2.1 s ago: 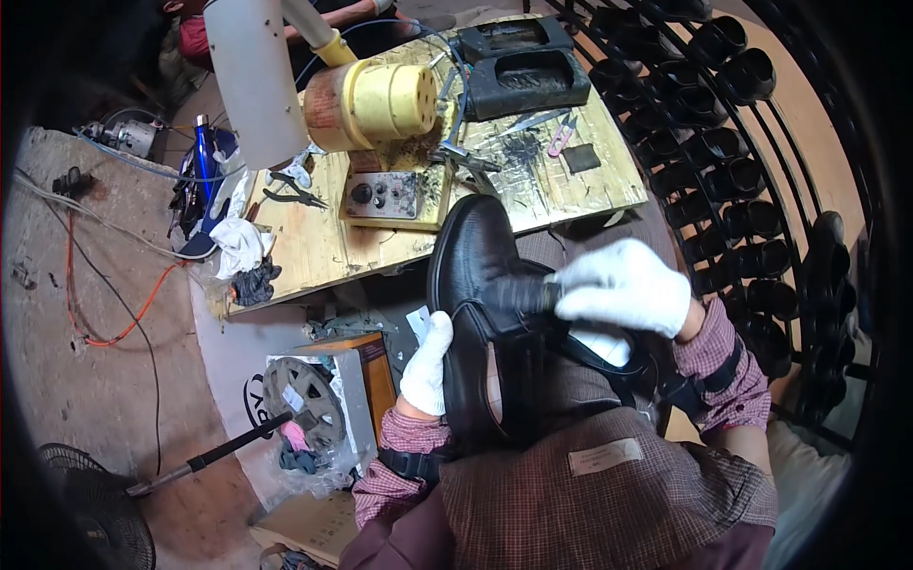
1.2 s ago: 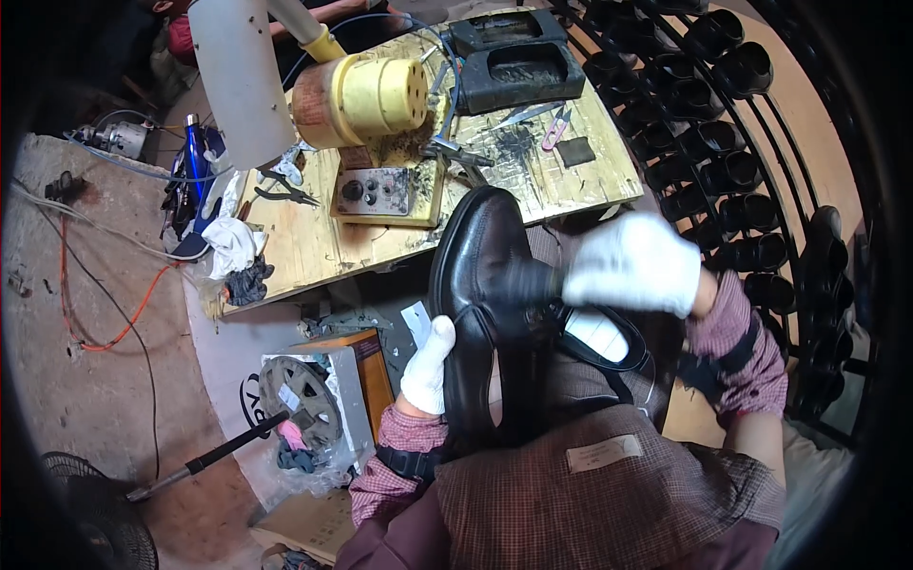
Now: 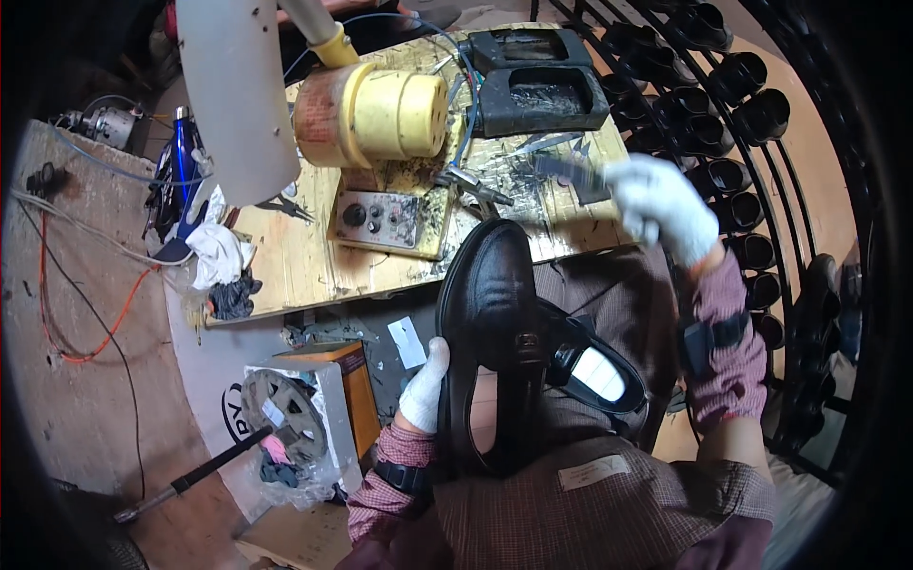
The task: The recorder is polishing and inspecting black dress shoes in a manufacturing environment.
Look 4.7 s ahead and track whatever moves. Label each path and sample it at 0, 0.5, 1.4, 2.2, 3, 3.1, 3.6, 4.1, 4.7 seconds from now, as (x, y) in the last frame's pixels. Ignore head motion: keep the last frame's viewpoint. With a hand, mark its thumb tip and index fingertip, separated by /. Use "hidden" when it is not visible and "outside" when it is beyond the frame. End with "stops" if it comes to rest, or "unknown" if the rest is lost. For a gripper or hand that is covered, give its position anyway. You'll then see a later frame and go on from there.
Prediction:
black leather loafer: (492, 345) (518, 356) (517, 362) (507, 360) (513, 360) (509, 360) (500, 344) (466, 344) (354, 294)
black leather loafer: (582, 359) (582, 359) (582, 359) (582, 359) (582, 359) (582, 359) (582, 359) (582, 359) (543, 353)
small polishing brush: (585, 174) (588, 234) (572, 230) (544, 279) (565, 244) (548, 276) (562, 206) stops
left hand: (432, 338)/(476, 338) (451, 358)/(497, 352) (484, 396)/(496, 343) (477, 398)/(486, 349) (475, 401)/(490, 345) (472, 402)/(488, 345) (456, 399)/(485, 348) (416, 398)/(469, 330) (310, 321)/(370, 269)
right hand: (614, 192)/(596, 179) (620, 293)/(594, 271) (609, 297)/(589, 278) (595, 305)/(585, 281) (594, 319)/(596, 271) (590, 320)/(594, 270) (580, 236)/(601, 171) (641, 246)/(653, 191) (599, 348)/(592, 305)

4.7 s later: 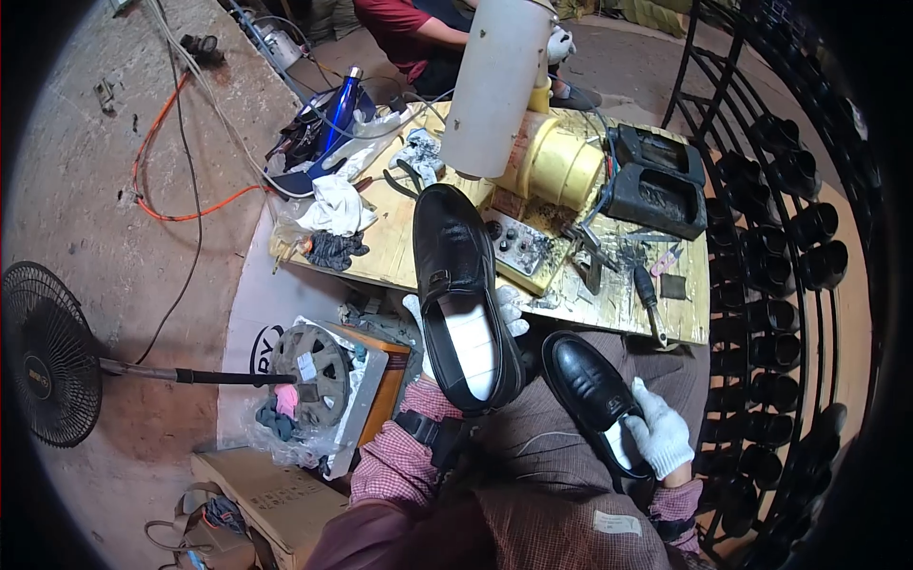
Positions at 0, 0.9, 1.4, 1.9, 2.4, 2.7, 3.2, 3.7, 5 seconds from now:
black leather loafer: (461, 292) (404, 219) (548, 380) (581, 402) (574, 389) (568, 384) (579, 398) (578, 402) (510, 373)
black leather loafer: (596, 399) (640, 446) (640, 446) (640, 446) (640, 446) (640, 446) (640, 446) (640, 446) (602, 411)
small polishing brush: (648, 296) (648, 295) (682, 314) (641, 352) (676, 326) (617, 389) (615, 394) (603, 378) (646, 297)
left hand: (410, 297)/(485, 277) (354, 226)/(400, 200) (483, 347)/(559, 368) (509, 365)/(568, 371) (503, 361)/(560, 364) (506, 362)/(550, 365) (521, 386)/(565, 382) (547, 402)/(581, 382) (450, 349)/(541, 358)
right hand: (631, 423)/(639, 385) (650, 332)/(665, 288) (680, 350)/(682, 334) (633, 390)/(645, 385) (677, 359)/(681, 355) (636, 398)/(646, 377) (634, 390)/(642, 379) (629, 384)/(640, 382) (637, 420)/(644, 385)

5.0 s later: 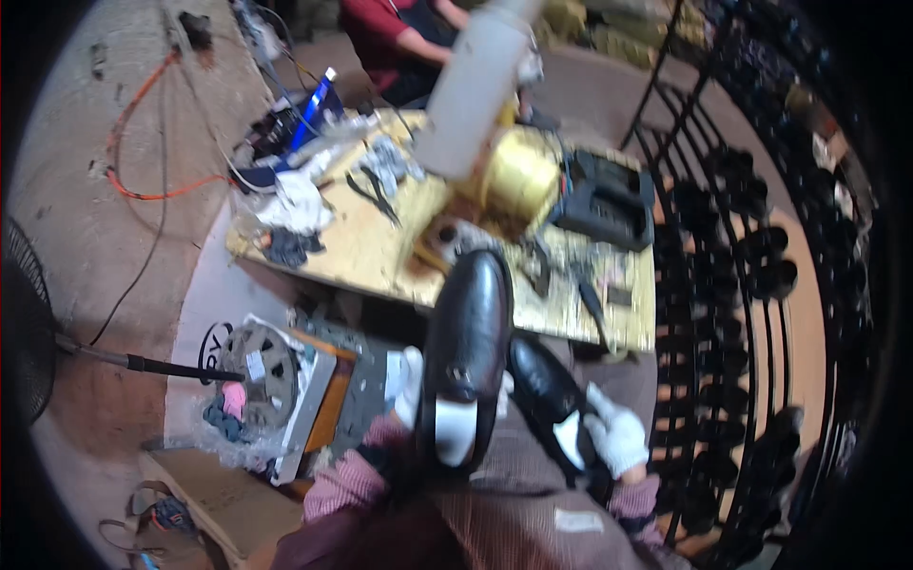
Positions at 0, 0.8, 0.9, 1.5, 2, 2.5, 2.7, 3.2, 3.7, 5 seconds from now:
black leather loafer: (465, 363) (506, 393) (514, 385) (513, 370) (444, 328) (505, 364) (529, 389) (549, 354) stops
black leather loafer: (553, 406) (588, 421) (588, 421) (588, 421) (571, 405) (610, 401) (610, 372) (444, 326) (438, 246) (511, 393)
small polishing brush: (591, 299) (591, 299) (591, 299) (591, 299) (591, 299) (591, 299) (591, 299) (591, 299) (591, 299) (538, 353)
left hand: (403, 346)/(491, 359) (460, 362)/(508, 379) (460, 360)/(505, 373) (448, 376)/(486, 372) (417, 353)/(422, 322) (458, 361)/(501, 373) (501, 365)/(525, 382) (389, 336)/(483, 339) (400, 256)/(446, 251) (489, 419)/(520, 377)
right hand: (587, 422)/(593, 389) (617, 354)/(633, 320) (606, 339)/(626, 302) (577, 402)/(584, 341) (599, 424)/(605, 386) (635, 426)/(643, 387) (627, 412)/(636, 363) (548, 390)/(555, 341) (598, 346)/(617, 308) (586, 372)/(581, 320)

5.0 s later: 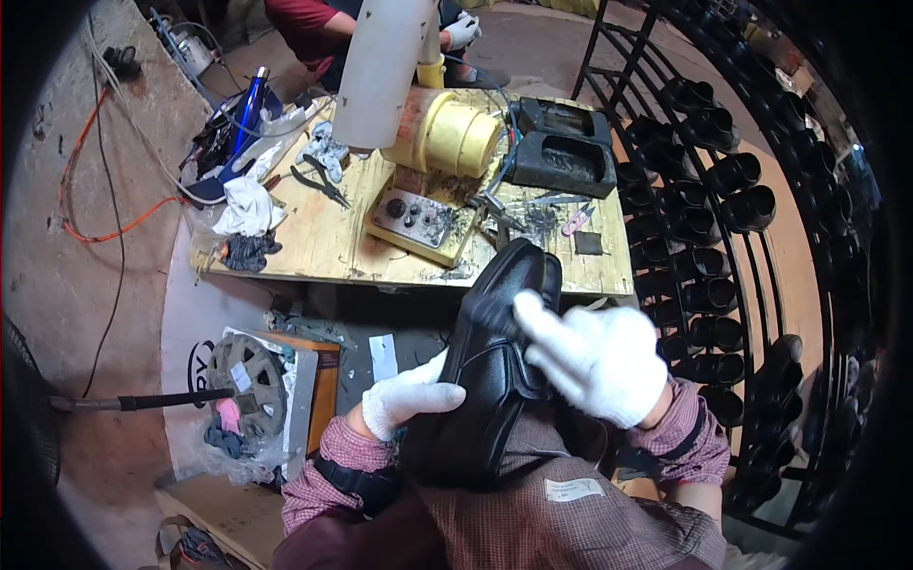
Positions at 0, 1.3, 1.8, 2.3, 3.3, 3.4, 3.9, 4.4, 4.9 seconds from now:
black leather loafer: (549, 278) (549, 278) (549, 278) (515, 320) (517, 337) (517, 335) (514, 320) stops
black leather loafer: (478, 363) (401, 288) (364, 235) (334, 237) (345, 235) (341, 223) (335, 280) (351, 307) (374, 330)
small polishing brush: (502, 316) (560, 244) (560, 244) (560, 244) (560, 244) (560, 244) (560, 244) (574, 252) hidden
left hand: (461, 393)/(493, 343) (385, 320)/(394, 287) (348, 237)/(402, 220) (332, 228)/(377, 211) (304, 239)/(344, 212) (302, 220)/(339, 198) (284, 283)/(320, 248) (307, 304)/(354, 271) (350, 324)/(385, 302)
right hand: (559, 328)/(543, 275) (593, 295)/(604, 258) (544, 400)/(558, 351) (518, 433)/(497, 391) (498, 442)/(501, 414) (498, 443)/(504, 418) (573, 304)/(582, 268) (593, 265)/(592, 229) (467, 389)/(452, 336)

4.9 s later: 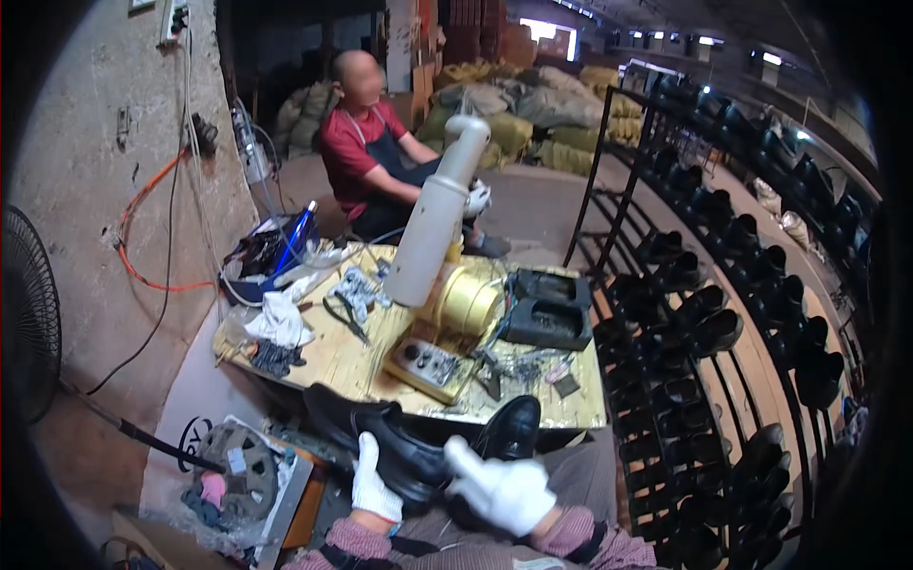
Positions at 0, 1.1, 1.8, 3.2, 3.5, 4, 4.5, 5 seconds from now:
black leather loafer: (382, 442) (388, 447) (391, 453) (370, 429) (379, 426) (387, 427) (342, 422) (355, 422)
small polishing brush: hidden (457, 472) (458, 478) hidden (447, 435) (411, 455) (469, 449) (542, 376)
left hand: (363, 433)/(392, 423) (379, 446)/(370, 434) (388, 450)/(377, 437) (361, 429)/(362, 420) (367, 428)/(365, 413) (372, 424)/(370, 410) (318, 412)/(347, 398) (313, 410)/(348, 395)
right hand: (458, 492)/(450, 448) (468, 500)/(463, 458) (476, 508)/(467, 470) (453, 484)/(425, 450) (467, 475)/(446, 435) (466, 487)/(431, 457) (505, 466)/(481, 437) (554, 410)/(555, 379)

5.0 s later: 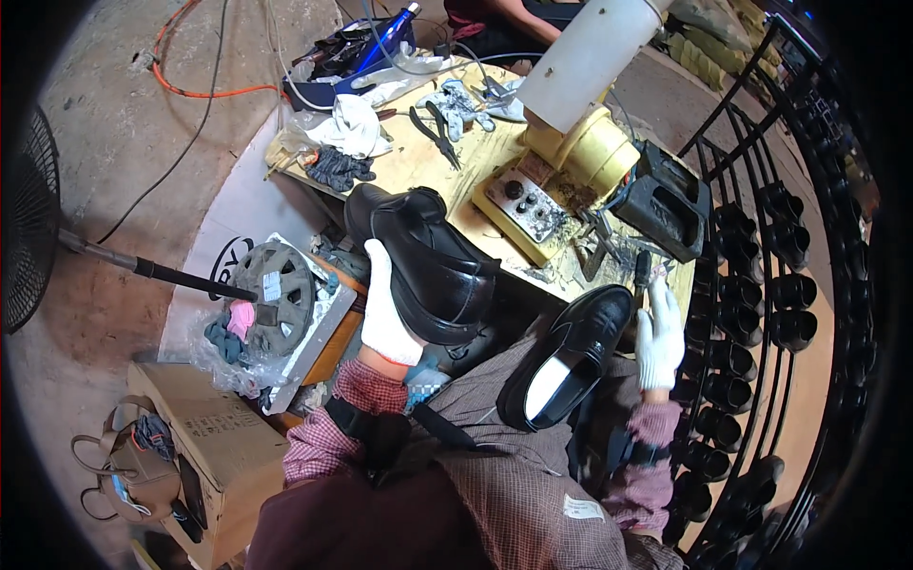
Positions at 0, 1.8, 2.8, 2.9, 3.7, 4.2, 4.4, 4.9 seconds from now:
black leather loafer: (571, 356) (801, 452) hidden hidden hidden hidden hidden hidden
black leather loafer: (422, 264) (791, 397) hidden hidden hidden hidden hidden hidden
black penny loafer: hidden (847, 403) hidden hidden (477, 234) (473, 190) (454, 216) (448, 290)
black penny loafer: hidden (831, 463) hidden hidden (570, 375) (577, 377) stops
left hand: (372, 240)/(422, 228) (500, 301)/(528, 325) (538, 343)/(550, 334) (544, 349)/(557, 336) (413, 205)/(486, 207) (412, 160)/(500, 172) (449, 193)/(488, 186) (469, 265)/(526, 284)
right hand: (640, 317)/(654, 283) (764, 403)/(771, 400) (845, 390)/(855, 393) (837, 403)/(838, 415) (549, 459)/(556, 427) (614, 426)/(636, 396) (631, 389)/(653, 358) (639, 305)/(659, 273)

